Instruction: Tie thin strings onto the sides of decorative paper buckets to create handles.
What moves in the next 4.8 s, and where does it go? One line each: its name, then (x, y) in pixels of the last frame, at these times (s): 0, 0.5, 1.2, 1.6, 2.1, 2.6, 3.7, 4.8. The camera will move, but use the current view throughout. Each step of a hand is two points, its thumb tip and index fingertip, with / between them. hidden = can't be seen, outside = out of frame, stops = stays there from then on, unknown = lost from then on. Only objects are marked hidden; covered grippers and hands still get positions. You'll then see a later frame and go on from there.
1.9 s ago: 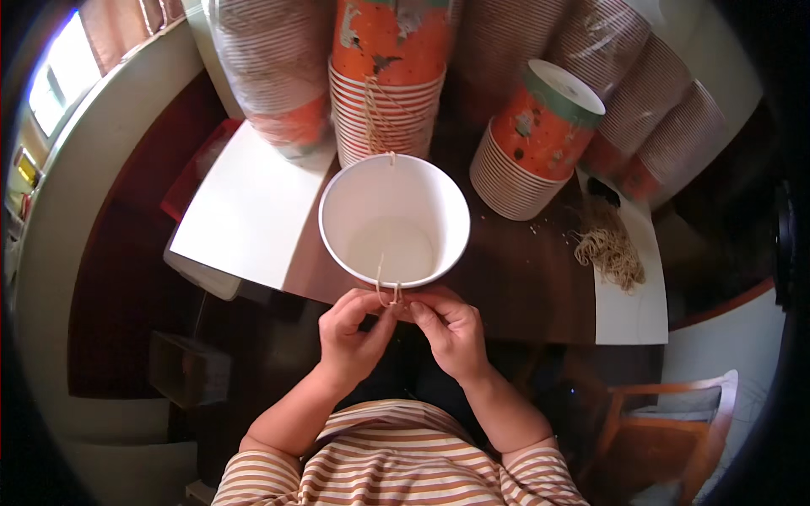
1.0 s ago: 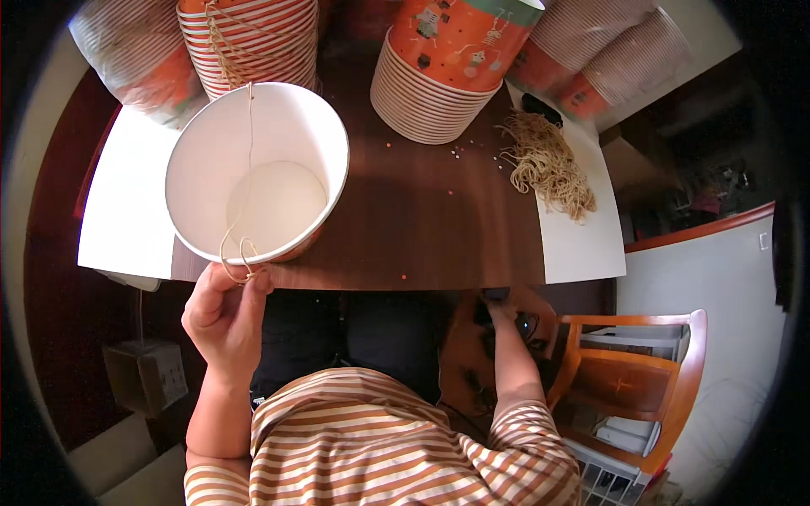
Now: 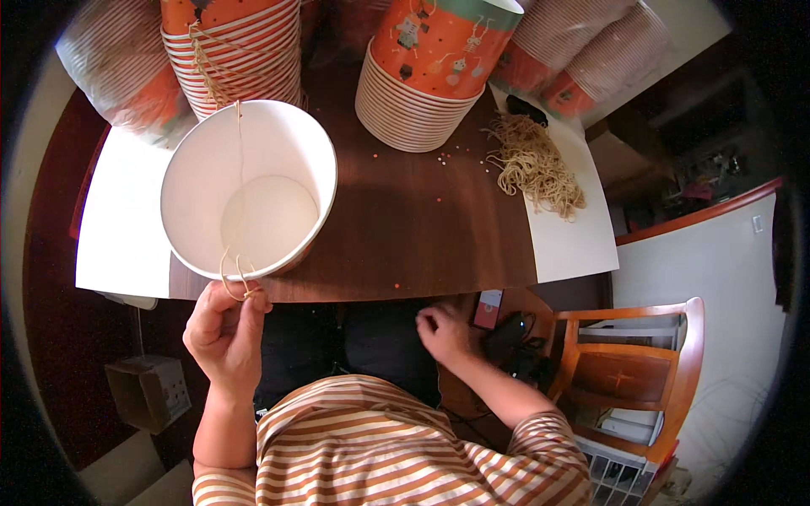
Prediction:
thin tan string: (230, 262) (254, 266) (249, 251) (253, 245) (254, 245) (254, 243) (255, 243) (222, 238)
left hand: (257, 295)/(252, 292) (267, 295)/(270, 286) (260, 303)/(271, 292) (243, 289)/(230, 270) (271, 310)/(258, 287) (270, 299)/(260, 288) (259, 300)/(258, 288) (254, 298)/(251, 290)
right hand: (419, 318)/(423, 314) (321, 299)/(308, 283) (280, 277)/(262, 275) (285, 267)/(274, 262) (292, 263)/(273, 264) (287, 276)/(274, 267) (291, 265)/(279, 264) (289, 266)/(277, 259)

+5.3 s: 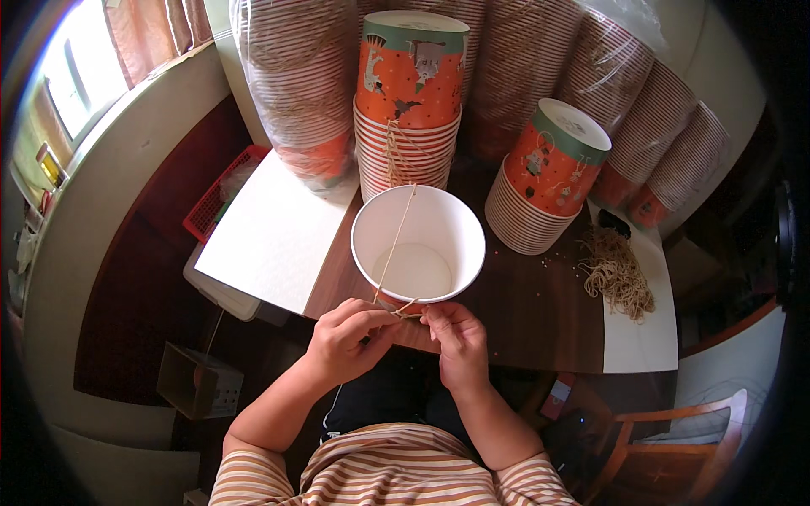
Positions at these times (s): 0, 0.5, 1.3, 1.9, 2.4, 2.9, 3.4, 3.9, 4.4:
orange paper bucket with green band: (418, 248) (416, 248) (416, 246) (415, 246) (416, 246) (415, 246) (415, 246) (404, 247) (400, 249)
left hand: (393, 326)/(394, 317) (392, 323)/(391, 316) (399, 326)/(400, 299) (401, 320)/(399, 303) (393, 322)/(386, 312) (385, 321)/(388, 309) (386, 320)/(386, 310) (389, 338)/(396, 321) (386, 341)/(391, 327)
right hand: (430, 309)/(424, 308) (429, 313)/(421, 308) (414, 315)/(405, 308) (410, 316)/(407, 309) (409, 315)/(407, 314) (415, 311)/(409, 312) (417, 309)/(412, 310) (424, 313)/(418, 309) (403, 330)/(398, 326)

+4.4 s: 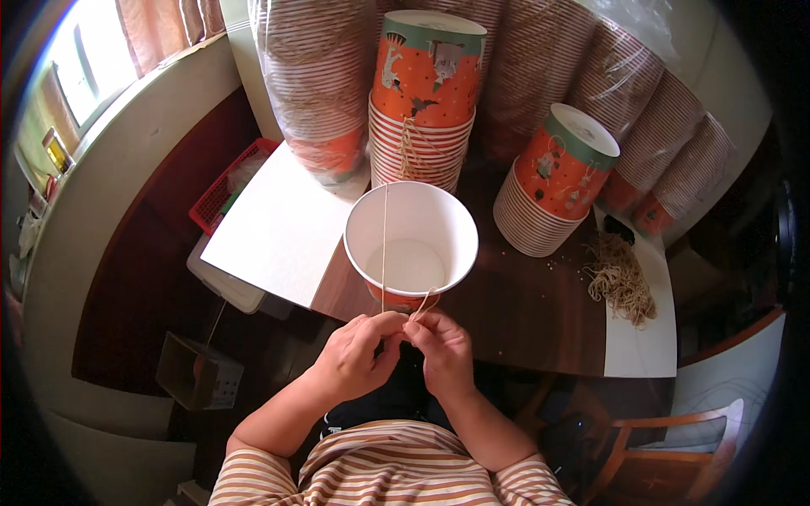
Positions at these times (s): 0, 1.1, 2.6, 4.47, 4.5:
thin tan string: (383, 285) (378, 283) (373, 272) (381, 271) (379, 271)
left hand: (395, 336)/(401, 322) (394, 340)/(407, 326) (413, 326)/(417, 317) (408, 327)/(411, 321) (407, 328)/(408, 322)
right hand: (412, 325)/(406, 322) (426, 309)/(420, 305) (428, 298)/(423, 298) (426, 284)/(413, 289) (429, 284)/(414, 291)

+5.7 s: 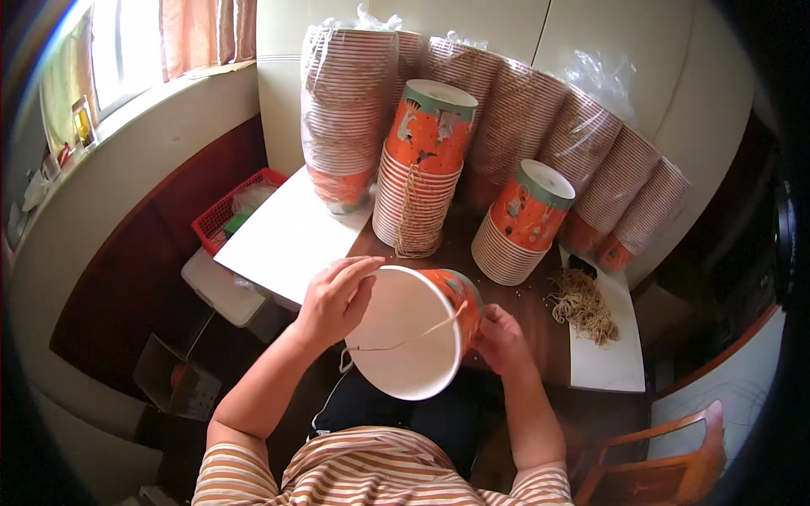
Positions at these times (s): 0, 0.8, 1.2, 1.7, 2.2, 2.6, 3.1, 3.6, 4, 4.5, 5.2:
orange paper bucket with green band: (415, 329) (463, 275) (455, 272) (438, 270) (434, 287) (452, 290) (455, 277) (451, 277) (453, 283) (453, 296) (430, 269)
thin tan string: (392, 347) (399, 308) (409, 298) hidden hidden hidden (423, 289) (425, 286) (423, 299) hidden hidden
left hand: (371, 285)/(379, 260) (421, 359)/(421, 329) (421, 297)/(424, 286) (427, 305)/(423, 292) (389, 276)/(383, 259) (408, 279)/(409, 275) (419, 296)/(418, 282) (423, 306)/(421, 286) (415, 300)/(405, 281) (410, 260)/(411, 249) (380, 239)/(381, 227)
right hand: (484, 320)/(478, 313) (493, 330)/(502, 330) (475, 328)/(486, 329) (475, 320)/(481, 317) (479, 317)/(470, 311) (487, 292)/(486, 282) (434, 308)/(430, 291) (442, 308)/(432, 287) (502, 272)/(504, 262) (514, 294)/(496, 292) (455, 328)/(511, 268)

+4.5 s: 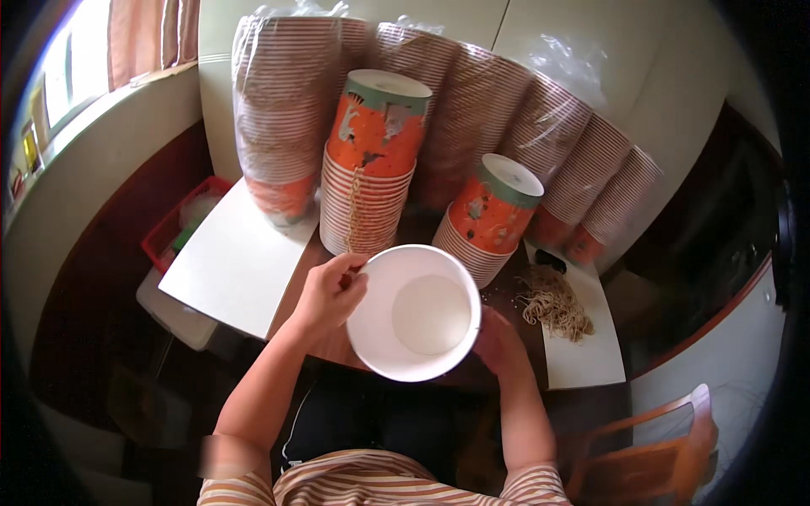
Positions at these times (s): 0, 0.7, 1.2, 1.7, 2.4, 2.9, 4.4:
orange paper bucket with green band: (414, 312) (387, 283) (386, 279) (463, 193) (383, 106) (372, 118) (365, 114)
thin tan string: hidden hidden (419, 286) (402, 230) (376, 146) (366, 165) (352, 165)
left hand: (362, 278)/(362, 264) (326, 256)/(327, 242) (320, 253)/(320, 237) (353, 243)/(350, 223) (360, 259)/(360, 241) (362, 260)/(360, 242) (351, 250)/(348, 235)
right hand: (482, 303)/(460, 300) (420, 355)/(477, 278) (427, 327)/(452, 288) (536, 256)/(541, 236) (452, 80)/(446, 73) (438, 89)/(431, 83) (399, 135)/(407, 130)

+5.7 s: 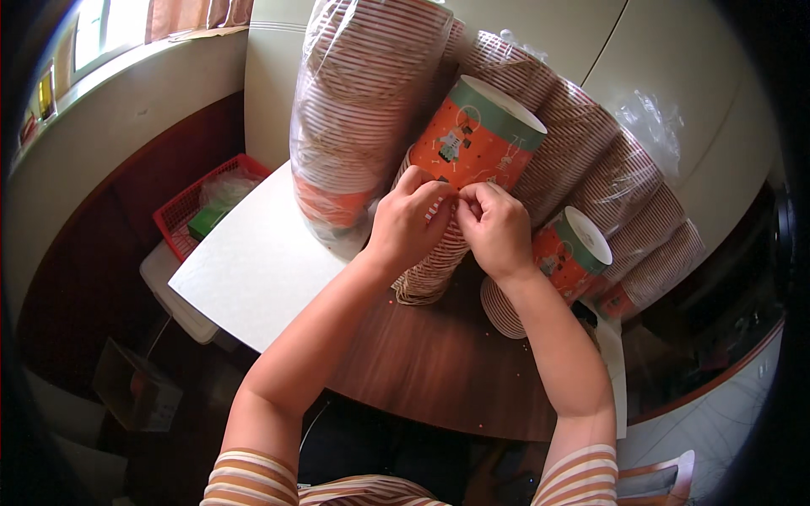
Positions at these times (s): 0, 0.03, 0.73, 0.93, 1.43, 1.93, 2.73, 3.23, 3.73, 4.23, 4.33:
orange paper bucket with green band: (570, 254) (570, 254) (570, 254) (570, 254) (570, 254) (570, 254) (570, 267) (587, 259) (631, 241) (654, 277) (584, 318)
left hand: (446, 204)/(449, 191) (445, 204)/(448, 191) (438, 209)/(440, 198) (430, 221)/(432, 202) (415, 275)/(416, 261) (412, 285)/(416, 277) (436, 324)/(434, 319) (432, 322)/(428, 316) (429, 320)/(425, 315) (432, 320)/(428, 313) (442, 314)/(434, 309)
right hand: (461, 200)/(466, 200) (461, 199)/(466, 200) (459, 203)/(461, 206) (467, 204)/(472, 209) (513, 226)/(521, 232) (560, 184)/(566, 176) (577, 259)/(589, 246) (598, 236)/(608, 233) (647, 212)/(651, 213) (677, 352)/(677, 331) (613, 367)/(608, 346)

